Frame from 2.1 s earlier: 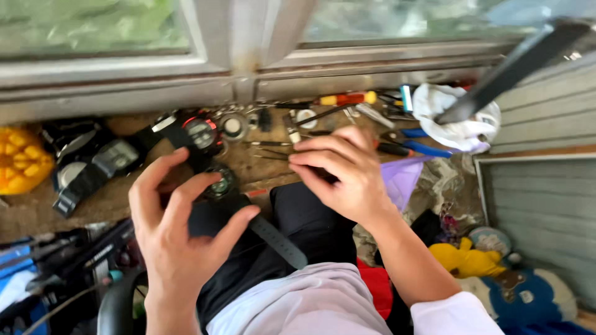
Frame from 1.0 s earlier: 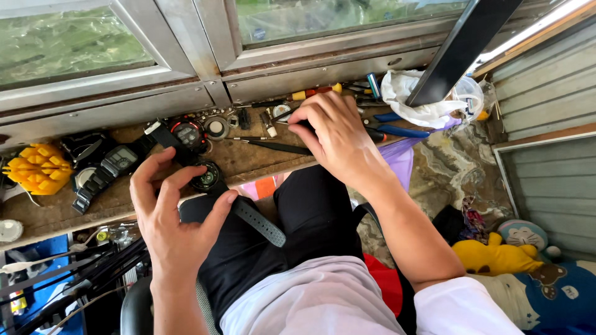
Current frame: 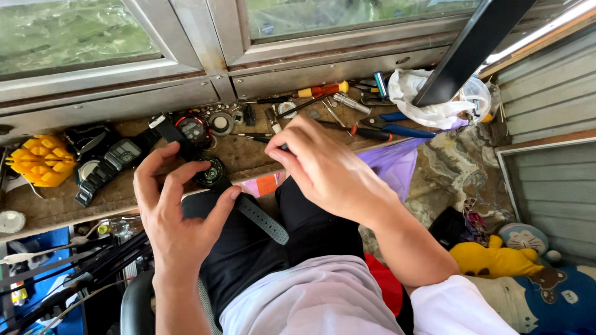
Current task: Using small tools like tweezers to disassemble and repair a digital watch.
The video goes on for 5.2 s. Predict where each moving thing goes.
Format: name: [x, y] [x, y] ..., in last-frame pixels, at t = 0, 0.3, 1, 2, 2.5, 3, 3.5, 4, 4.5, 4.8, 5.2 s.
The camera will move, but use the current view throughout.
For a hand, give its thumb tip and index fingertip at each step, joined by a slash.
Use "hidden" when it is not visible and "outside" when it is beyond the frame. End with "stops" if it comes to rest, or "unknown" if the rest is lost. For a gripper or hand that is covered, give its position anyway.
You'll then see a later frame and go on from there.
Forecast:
small black screwdriver: [282, 147] [274, 147] [239, 146] [207, 154] [206, 155] [211, 153] hidden hidden hidden hidden hidden
left hand: [237, 187]/[207, 167] [236, 187]/[207, 167] [228, 187]/[195, 170] [226, 187]/[198, 168] [227, 187]/[198, 168] [225, 188]/[199, 169] [227, 188]/[199, 178] [226, 190]/[198, 175] [219, 197]/[190, 177] [206, 212]/[176, 190] [205, 217]/[181, 194]
right hand: [275, 158]/[272, 154] [268, 159]/[260, 148] [243, 148]/[235, 140] [213, 144]/[211, 138] [213, 145]/[210, 138] [216, 149]/[214, 139] [195, 169]/[213, 161] [222, 167]/[210, 162] [201, 177]/[208, 164] [220, 177]/[181, 164] [225, 165]/[238, 151]

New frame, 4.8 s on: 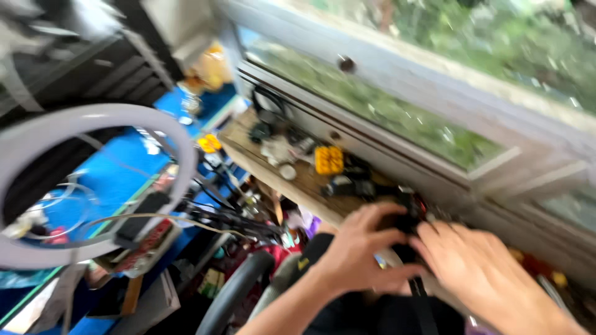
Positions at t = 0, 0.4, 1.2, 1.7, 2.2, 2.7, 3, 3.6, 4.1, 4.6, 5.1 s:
black tweezers: hidden hidden hidden hidden hidden [465, 262] [465, 262] [492, 273] [495, 274] [471, 270] [501, 280]
small black screwdriver: hidden hidden hidden hidden [466, 250] [490, 254] [498, 259] [498, 259] [498, 259] hidden hidden
left hand: [419, 268]/[408, 239] [417, 270]/[407, 243] [413, 266]/[403, 239] [422, 265]/[413, 239] [424, 262]/[407, 224] [425, 261]/[409, 221] [425, 260]/[407, 217] [422, 263]/[404, 217] [422, 268]/[405, 220] [413, 258]/[395, 230] [421, 265]/[406, 235]
right hand: [424, 254]/[413, 226] [414, 246]/[428, 246] [414, 241]/[428, 247] [411, 256]/[429, 248] [453, 253]/[461, 247] [487, 259]/[490, 255] [482, 270]/[484, 269] [487, 278]/[502, 279] [491, 272]/[498, 273] [463, 260]/[462, 256] [479, 269]/[482, 266]

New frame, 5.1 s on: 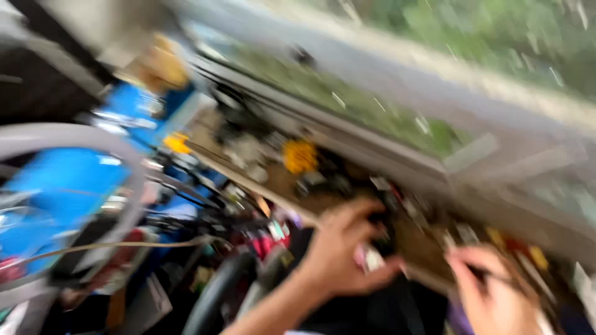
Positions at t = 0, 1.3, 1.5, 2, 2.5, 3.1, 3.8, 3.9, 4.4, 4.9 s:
black tweezers: [484, 274] [445, 231] [445, 231] [453, 229] [447, 229] [447, 231] [459, 228] [464, 229] [486, 257] [538, 292]
right hand: [462, 262]/[465, 258] [425, 222]/[424, 221] [424, 222]/[425, 220] [433, 221]/[433, 220] [426, 223]/[426, 219] [424, 222]/[424, 221] [435, 221]/[434, 220] [440, 221]/[438, 220] [463, 242]/[459, 239] [526, 278]/[516, 267]

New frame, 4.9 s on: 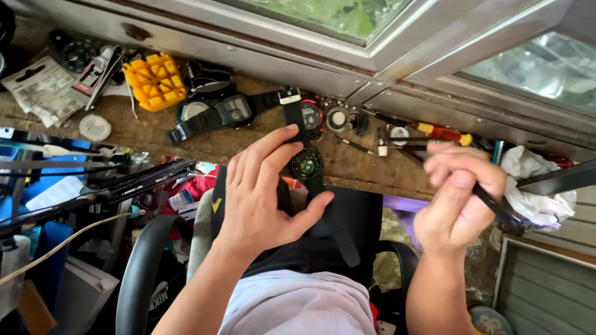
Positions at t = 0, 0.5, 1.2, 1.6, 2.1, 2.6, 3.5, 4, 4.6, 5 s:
black tweezers: [484, 195] [381, 142] [384, 139] [434, 129] [403, 131] [388, 144] [381, 164] [364, 164] [355, 161] [352, 165]
silver coin cell battery: [339, 117] [339, 117] [377, 135] [404, 147] [368, 143] [347, 143] hidden hidden hidden hidden
left hand: [331, 193]/[298, 151] [330, 191]/[300, 143] [328, 194]/[290, 141] [331, 193]/[295, 141] [328, 192]/[294, 138] [328, 193]/[293, 139] [318, 222]/[285, 150] [314, 223]/[280, 149] [308, 220]/[273, 146] [324, 196]/[291, 138]
right hand: [469, 178]/[455, 164] [372, 142]/[361, 119] [364, 138]/[363, 117] [420, 146]/[388, 141] [381, 143]/[367, 133] [351, 150]/[353, 134] [342, 160]/[332, 135] [344, 150]/[338, 146] [337, 142]/[345, 130] [331, 158]/[338, 144]

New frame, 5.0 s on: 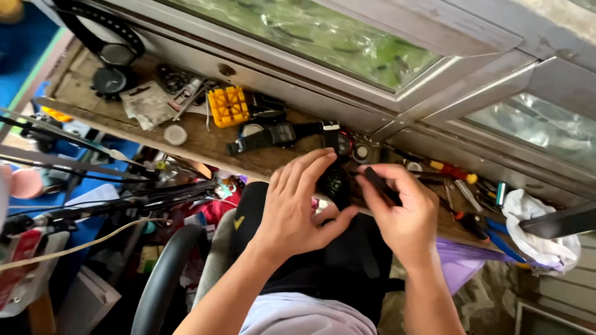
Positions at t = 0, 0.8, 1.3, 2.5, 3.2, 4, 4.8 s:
black tweezers: [380, 185] [368, 200] [358, 210] [366, 195] [462, 162] [407, 155] [410, 155]
left hand: [357, 207]/[336, 156] [361, 211]/[333, 156] [358, 211]/[335, 158] [356, 205]/[336, 180] [361, 207]/[339, 189] [365, 209]/[345, 186] [364, 211]/[344, 187]
right hand: [363, 179]/[370, 168] [346, 192]/[352, 181] [347, 193]/[348, 185] [350, 192]/[349, 179] [460, 170]/[454, 159] [401, 157]/[409, 152] [405, 157]/[411, 152]

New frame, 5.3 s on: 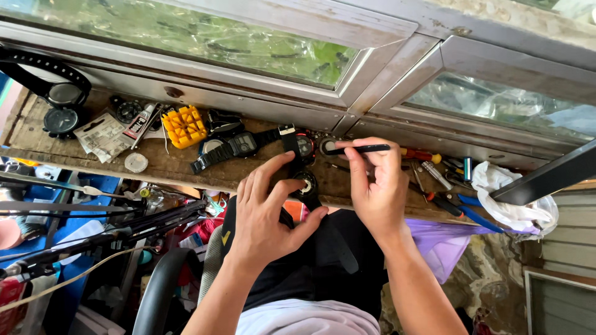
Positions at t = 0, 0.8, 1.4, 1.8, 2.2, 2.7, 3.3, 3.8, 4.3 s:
black tweezers: [359, 149] [365, 146] [365, 147] [380, 151] [376, 156] [375, 158] [368, 155] stops
right hand: [351, 152]/[358, 146] [358, 148]/[365, 144] [358, 148]/[364, 145] [369, 148]/[381, 149] [361, 152]/[366, 149] [357, 150]/[365, 151] [349, 146]/[360, 150] stops

